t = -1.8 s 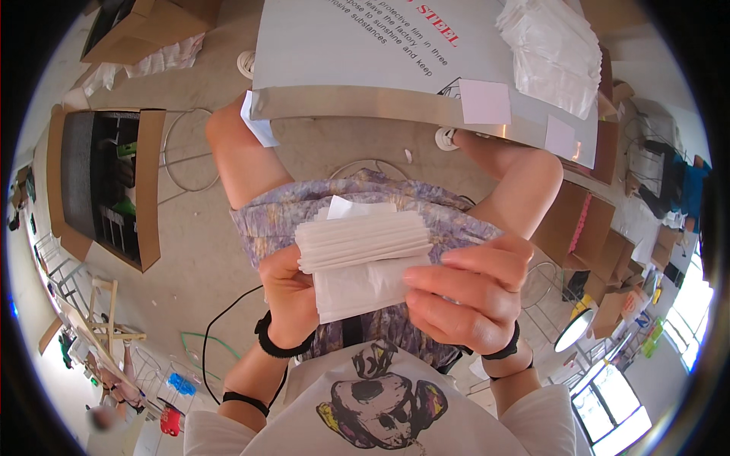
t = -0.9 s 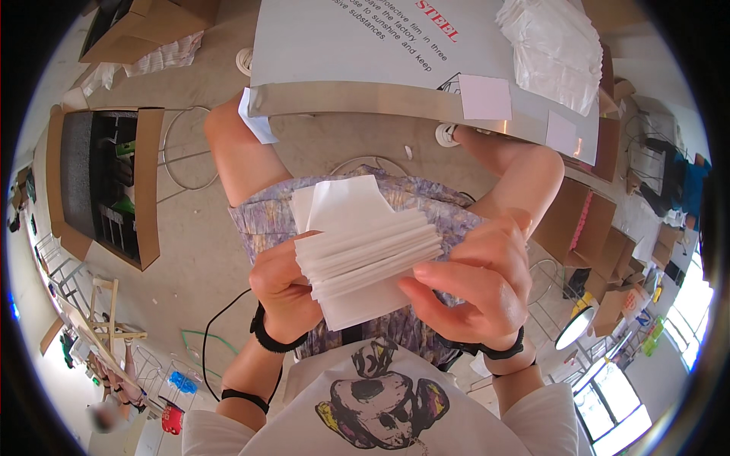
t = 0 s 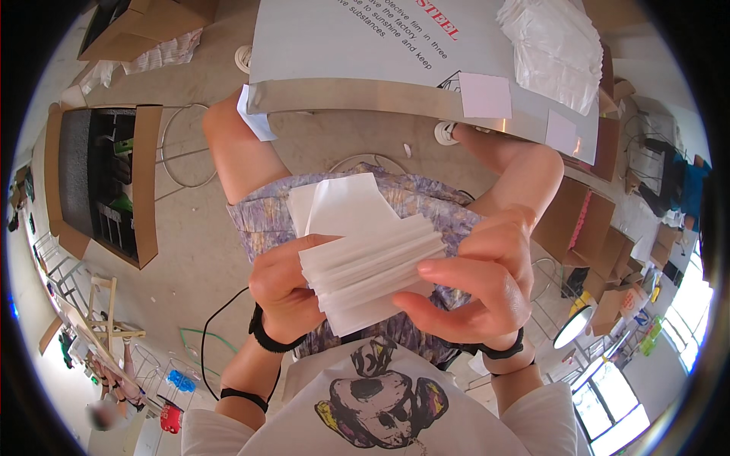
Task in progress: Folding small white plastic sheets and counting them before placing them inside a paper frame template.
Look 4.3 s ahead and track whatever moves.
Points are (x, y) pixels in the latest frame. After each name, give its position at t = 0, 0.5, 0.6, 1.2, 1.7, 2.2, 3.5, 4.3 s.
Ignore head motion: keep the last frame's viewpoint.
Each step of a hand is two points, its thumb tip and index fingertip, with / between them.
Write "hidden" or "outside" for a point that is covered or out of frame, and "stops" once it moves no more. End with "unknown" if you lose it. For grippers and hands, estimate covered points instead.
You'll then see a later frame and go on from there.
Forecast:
left hand: (356, 270)/(345, 252) (358, 276)/(353, 253) (361, 277)/(356, 253) (359, 278)/(363, 253) (359, 281)/(369, 258) (362, 283)/(370, 256) (356, 284)/(381, 264) (357, 284)/(384, 271)
right hand: (406, 284)/(429, 267) (405, 291)/(428, 267) (402, 291)/(431, 269) (399, 326)/(429, 278) (402, 325)/(433, 277) (401, 322)/(429, 270) (399, 355)/(429, 298) (426, 373)/(432, 281)

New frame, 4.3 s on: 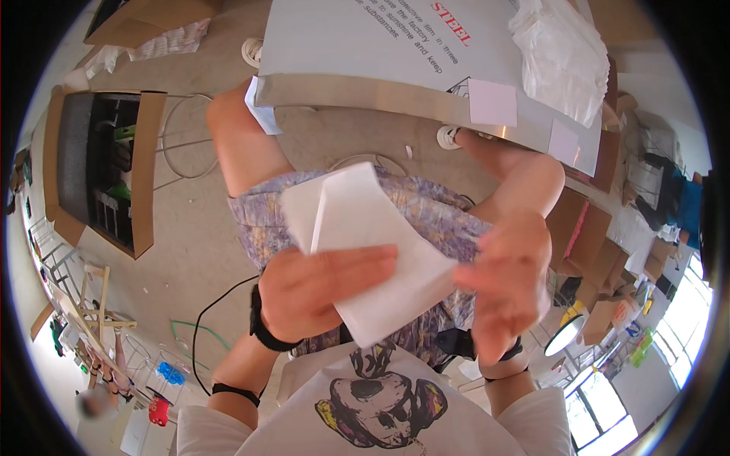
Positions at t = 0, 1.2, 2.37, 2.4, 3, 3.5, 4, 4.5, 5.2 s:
small stack of folded white plastic sheets: (367, 251) (349, 182) (396, 151) (399, 152) (467, 67) (487, 53) (474, 45) stops
left hand: (361, 284)/(390, 271) (343, 158)/(362, 127) (337, 130)/(345, 115) (339, 130)/(347, 116) outside unknown
right hand: (430, 375)/(440, 283) (381, 206)/(377, 189) (412, 170)/(408, 147) (412, 170)/(407, 148) (473, 88)/(463, 76) (488, 78)/(483, 71) (479, 64)/(477, 63) (508, 85)/(524, 87) (283, 402)/(250, 337)

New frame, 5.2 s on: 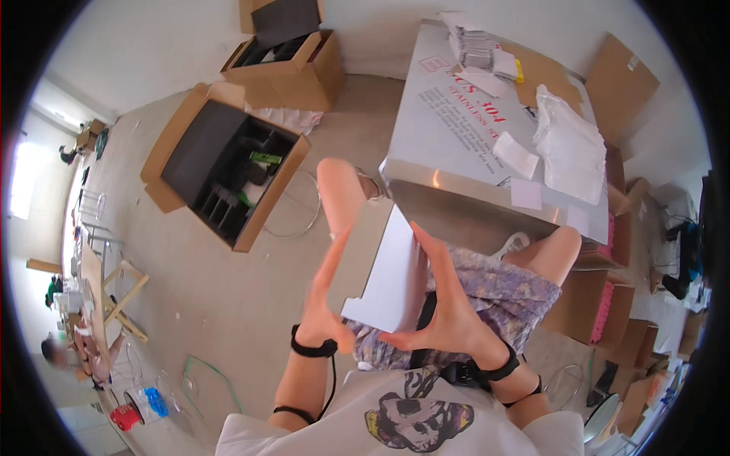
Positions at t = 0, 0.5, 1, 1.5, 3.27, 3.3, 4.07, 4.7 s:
white paperboard box: (380, 269) (339, 291) (363, 282) (390, 281) (425, 245) (425, 247) (452, 259) (442, 244)
left hand: (368, 349)/(371, 232) (347, 346)/(351, 236) (369, 283)/(405, 259) (396, 274)/(428, 268) (360, 284)/(450, 255) (358, 277)/(451, 254) (415, 250)/(428, 269) (444, 305)/(430, 244)
right hand: (387, 333)/(421, 221) (373, 351)/(366, 250) (398, 268)/(393, 236) (411, 276)/(417, 254) (454, 271)/(448, 244) (456, 271)/(449, 242) (462, 316)/(435, 233) (427, 270)/(443, 215)

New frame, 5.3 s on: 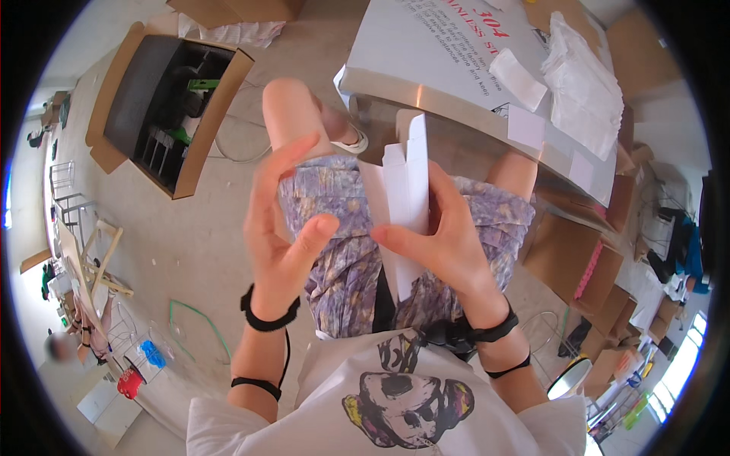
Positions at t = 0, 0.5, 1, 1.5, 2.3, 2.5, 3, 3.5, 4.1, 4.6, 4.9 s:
white paperboard box: (400, 205) (359, 228) (353, 227) (354, 219) (460, 211) (464, 210) (443, 212) (432, 210) (452, 182) stops
left hand: (358, 221)/(304, 142) (351, 207)/(337, 195) (333, 267)/(335, 225) (341, 255)/(341, 219) (412, 243)/(380, 172) (431, 249)/(393, 167) (417, 256)/(379, 174) (398, 216)/(368, 171) (403, 245)/(372, 214) (414, 253)/(385, 215) (402, 245)/(386, 225)
right hand: (375, 234)/(399, 158) (364, 295)/(352, 200) (371, 293)/(357, 192) (372, 281)/(352, 192) (527, 232)/(413, 182) (539, 259)/(409, 189) (467, 288)/(404, 206) (445, 288)/(400, 207) (537, 230)/(399, 135) (542, 257)/(418, 122) (523, 258)/(393, 137)

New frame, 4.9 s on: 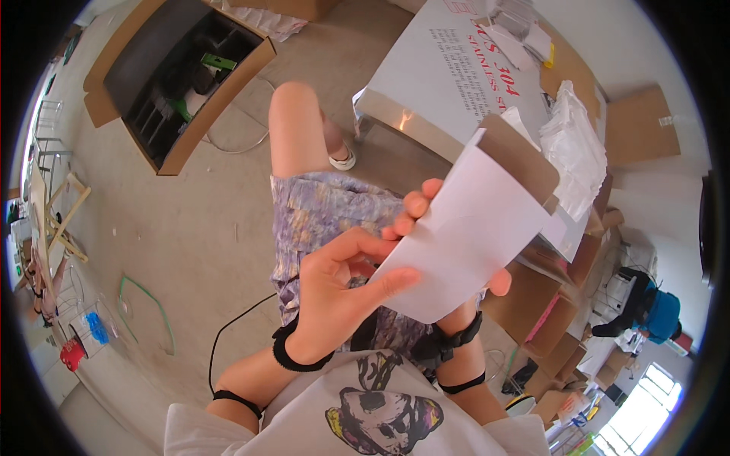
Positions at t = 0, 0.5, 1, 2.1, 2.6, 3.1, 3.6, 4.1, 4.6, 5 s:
white paperboard box: (468, 228) (417, 238) (391, 234) (409, 299) (382, 287) (397, 292) (414, 288) (403, 290) (400, 289) (407, 284)
left hand: (414, 276)/(399, 255) (377, 264)/(345, 172) (393, 259)/(373, 183) (399, 243)/(418, 228) (387, 240)/(381, 221) (401, 250)/(422, 227) (367, 233)/(399, 206) (374, 251)/(406, 227) (402, 258)/(411, 245) (396, 252)/(418, 239)
right hand: (519, 301)/(426, 178) (386, 325)/(376, 215) (364, 304)/(384, 200) (464, 333)/(343, 291) (402, 341)/(327, 281) (436, 326)/(341, 279) (479, 322)/(354, 276) (455, 327)/(351, 275) (439, 326)/(343, 279) (444, 316)/(354, 271)

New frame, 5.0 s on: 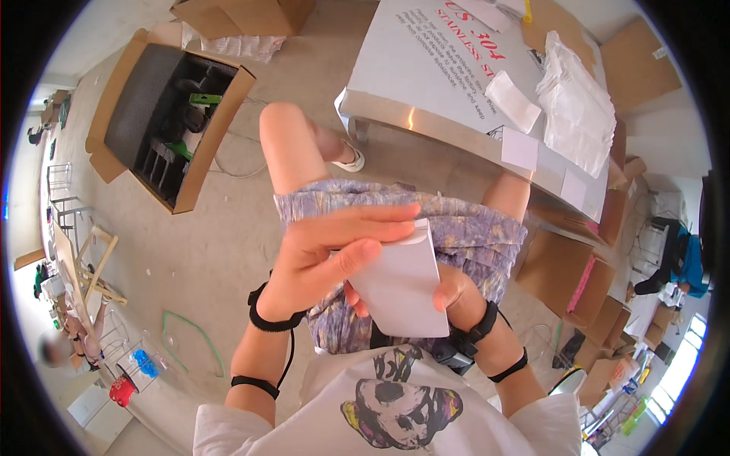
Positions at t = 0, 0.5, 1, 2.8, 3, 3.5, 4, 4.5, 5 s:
white paperboard box: (399, 282) (392, 284) (389, 294) (420, 282) (418, 282) (421, 285) (426, 292) (431, 289) (397, 262)
left hand: (377, 251)/(402, 234) (372, 249)/(391, 224) (369, 260)/(384, 235) (369, 243)/(384, 229) (388, 269)/(391, 238) (368, 256)/(378, 223) (402, 283)/(410, 238) (407, 289)/(424, 254) (376, 241)/(375, 205)
right hand: (442, 309)/(353, 274) (431, 322)/(348, 282) (432, 327)/(343, 295) (481, 293)/(363, 269) (485, 299)/(375, 265) (473, 310)/(373, 263) (471, 340)/(381, 284) unknown

